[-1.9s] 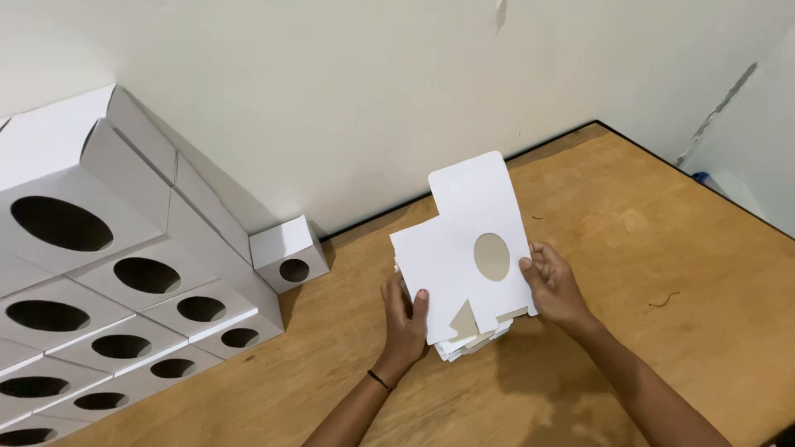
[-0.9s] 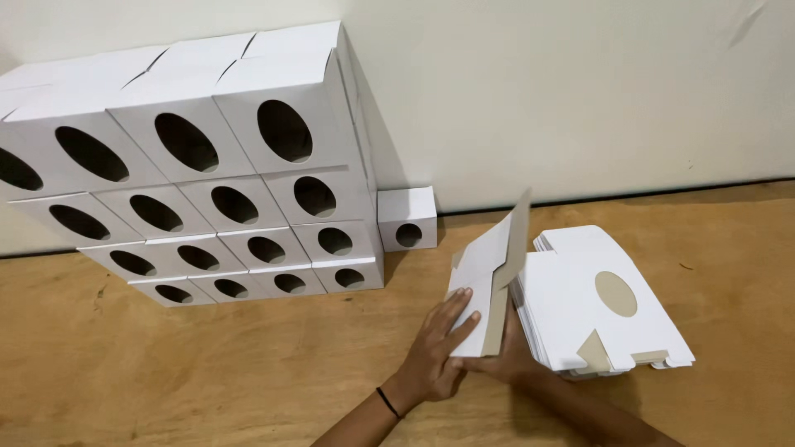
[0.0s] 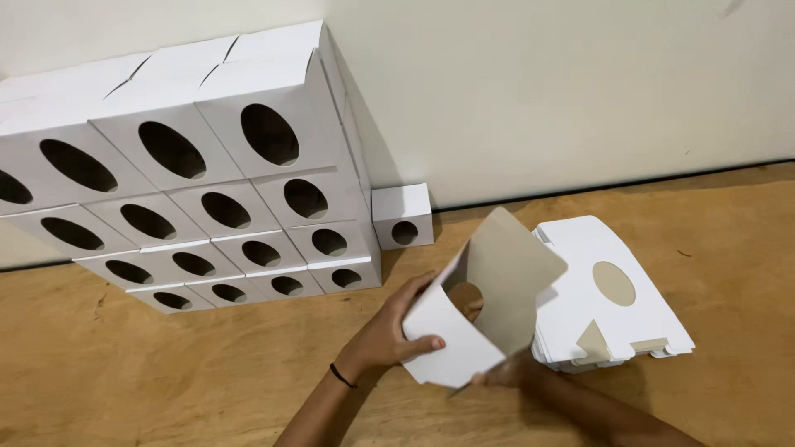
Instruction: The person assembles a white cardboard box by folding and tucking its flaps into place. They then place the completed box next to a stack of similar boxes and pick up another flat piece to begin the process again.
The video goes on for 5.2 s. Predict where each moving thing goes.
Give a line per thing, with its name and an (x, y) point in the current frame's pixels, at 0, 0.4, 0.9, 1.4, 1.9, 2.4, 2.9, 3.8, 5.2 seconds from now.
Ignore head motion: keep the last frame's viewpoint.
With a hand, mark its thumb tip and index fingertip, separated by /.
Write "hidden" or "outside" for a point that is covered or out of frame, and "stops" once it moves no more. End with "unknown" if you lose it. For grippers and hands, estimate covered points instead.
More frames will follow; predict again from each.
white cardboard box with oval window: (478, 304) (466, 294) (467, 406) (461, 418) (475, 383) (476, 386) (472, 400) (476, 397) (464, 387)
left hand: (443, 343)/(438, 272) (408, 301)/(408, 310) (436, 369)/(431, 376) (446, 387)/(432, 389) (442, 337)/(442, 335) (436, 321)/(435, 327) (441, 331)/(432, 339) (443, 327)/(433, 341) (435, 316)/(425, 329)
right hand: (478, 381)/(474, 319) (491, 318)/(480, 312) (479, 296)/(465, 324) (442, 338)/(457, 352) (447, 312)/(468, 314) (452, 315)/(473, 320) (443, 332)/(468, 335) (449, 333)/(471, 333) (445, 319)/(471, 325)

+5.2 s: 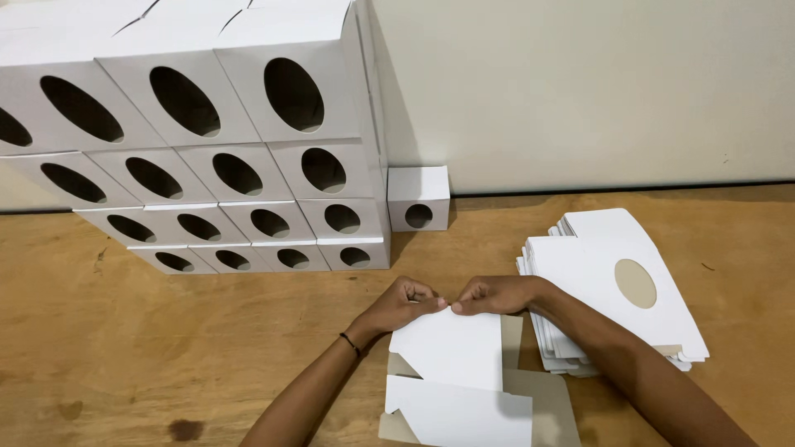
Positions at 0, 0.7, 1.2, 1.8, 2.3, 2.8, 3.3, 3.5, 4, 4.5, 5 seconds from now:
white cardboard box with oval window: (466, 379) (455, 374) (451, 369) (451, 361) (454, 353) (471, 358) (485, 365) (495, 320) (465, 238) (462, 243) (462, 254)
left hand: (442, 304)/(431, 316) (435, 295)/(425, 307) (430, 289)/(420, 301) (425, 279)/(415, 294) (423, 275)/(413, 290) (430, 291)/(424, 299) (436, 310)/(441, 317) (433, 281)/(444, 289) (417, 257)/(420, 260) (429, 274)/(427, 260) (438, 285)/(441, 279)
right hand: (452, 308)/(479, 316) (455, 299)/(480, 311) (456, 293)/(481, 306) (459, 286)/(482, 299) (457, 274)/(478, 292) (464, 271)/(488, 290) (465, 278)/(484, 296) (488, 238)/(462, 268) (506, 228)/(475, 226) (487, 242)/(466, 233) (484, 238)/(468, 235)

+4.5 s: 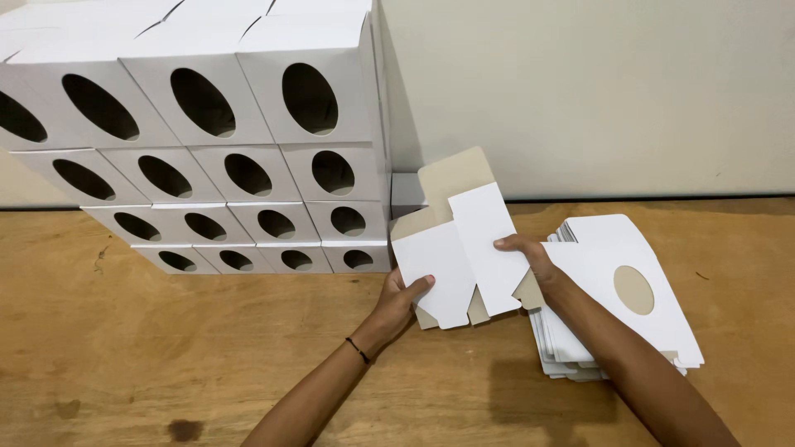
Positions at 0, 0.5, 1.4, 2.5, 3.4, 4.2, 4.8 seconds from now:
white cardboard box with oval window: (466, 246) (467, 255) (475, 345) (468, 371) (452, 357) (462, 362) (464, 369)
left hand: (434, 275)/(431, 262) (443, 285)/(446, 280) (411, 259)/(439, 277) (442, 318)/(423, 325) (419, 296)/(409, 315) (436, 303)/(417, 320) (444, 305)/(425, 322)
right hand: (491, 244)/(470, 236) (489, 240)/(473, 238) (479, 313)/(451, 301) (468, 305)/(476, 310) (460, 289)/(476, 300) (457, 298)/(470, 306) (458, 306)/(467, 312)

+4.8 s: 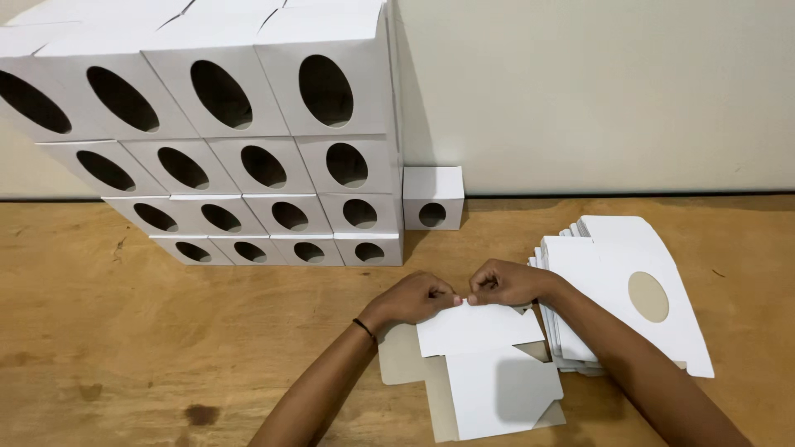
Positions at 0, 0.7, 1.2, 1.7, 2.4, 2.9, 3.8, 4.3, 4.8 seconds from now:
white cardboard box with oval window: (475, 363) (481, 367) (483, 369) (478, 362) (472, 350) (468, 278) (525, 193) (517, 170) (555, 169)
left hand: (455, 299)/(436, 315) (459, 306)/(454, 319) (462, 305)/(451, 320) (455, 300)/(440, 313) (429, 265)/(446, 284) (379, 226)/(448, 234) (520, 223)/(497, 184) (471, 176)/(506, 176) (503, 222)/(539, 208)
right hand: (468, 300)/(478, 307) (468, 305)/(472, 311) (467, 309)/(470, 314) (473, 300)/(476, 306) (476, 283)/(481, 290) (500, 235)/(496, 243) (557, 206)/(525, 186) (605, 197)/(551, 167) (604, 206)/(604, 134)

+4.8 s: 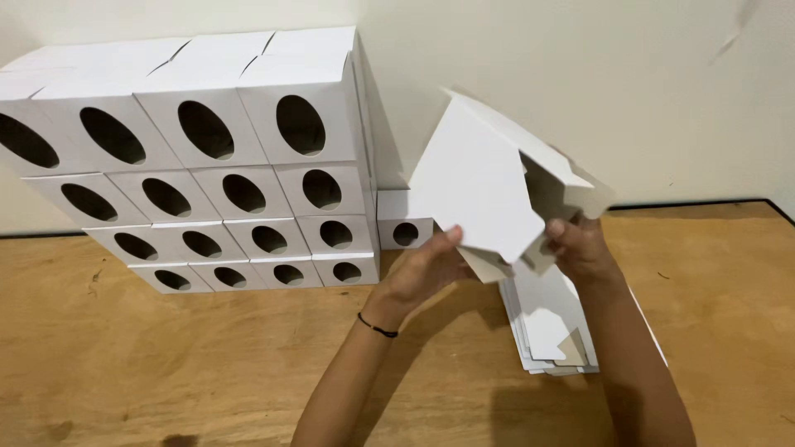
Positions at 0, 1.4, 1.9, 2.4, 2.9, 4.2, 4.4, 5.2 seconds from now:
white cardboard box with oval window: (503, 186) (509, 192) (494, 204) (493, 251) (483, 279) (477, 290) (479, 290) (473, 285)
left hand: (459, 232)/(493, 220) (483, 231)/(479, 197) (447, 235)/(461, 200) (472, 264)/(480, 223) (474, 244)/(484, 225) (428, 227)/(463, 223) (429, 226)/(461, 222) (407, 227)/(446, 215)
right hand: (546, 216)/(543, 156) (497, 225)/(520, 184) (484, 216)/(494, 187) (515, 219)/(526, 239) (505, 227)/(523, 247) (484, 243)/(512, 261) (487, 240)/(512, 261) (484, 243)/(509, 267)

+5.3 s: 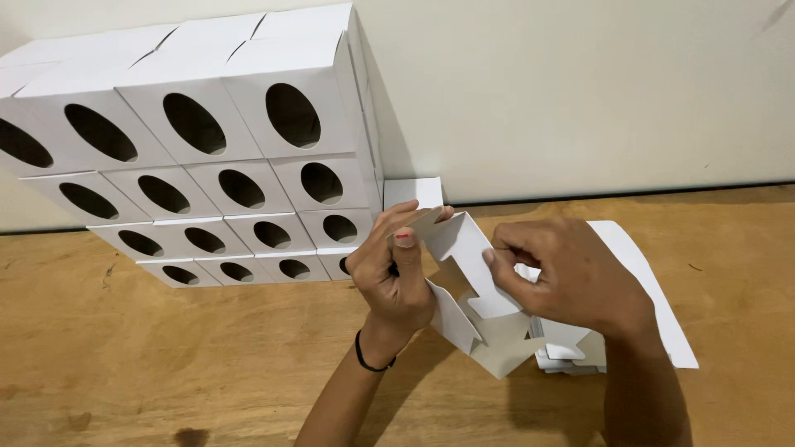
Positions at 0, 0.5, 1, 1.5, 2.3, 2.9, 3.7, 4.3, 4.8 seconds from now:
white cardboard box with oval window: (478, 292) (475, 292) (479, 300) (473, 298) (445, 291) (449, 283) (459, 275) (472, 258) (492, 275)
left hand: (401, 233)/(443, 217) (397, 235)/(434, 215) (402, 241)/(443, 222) (392, 237)/(435, 221) (395, 209)/(433, 220) (400, 199)/(447, 218) (397, 200)/(453, 194) (473, 317)/(441, 172) (460, 342)/(475, 192)
right hand: (494, 254)/(517, 274) (505, 263)/(535, 280) (512, 288)/(553, 297) (512, 297)/(565, 303) (485, 324)/(538, 327) (506, 360)/(477, 274) (489, 363)/(494, 186) (496, 354)/(539, 171) (531, 223)/(504, 197)

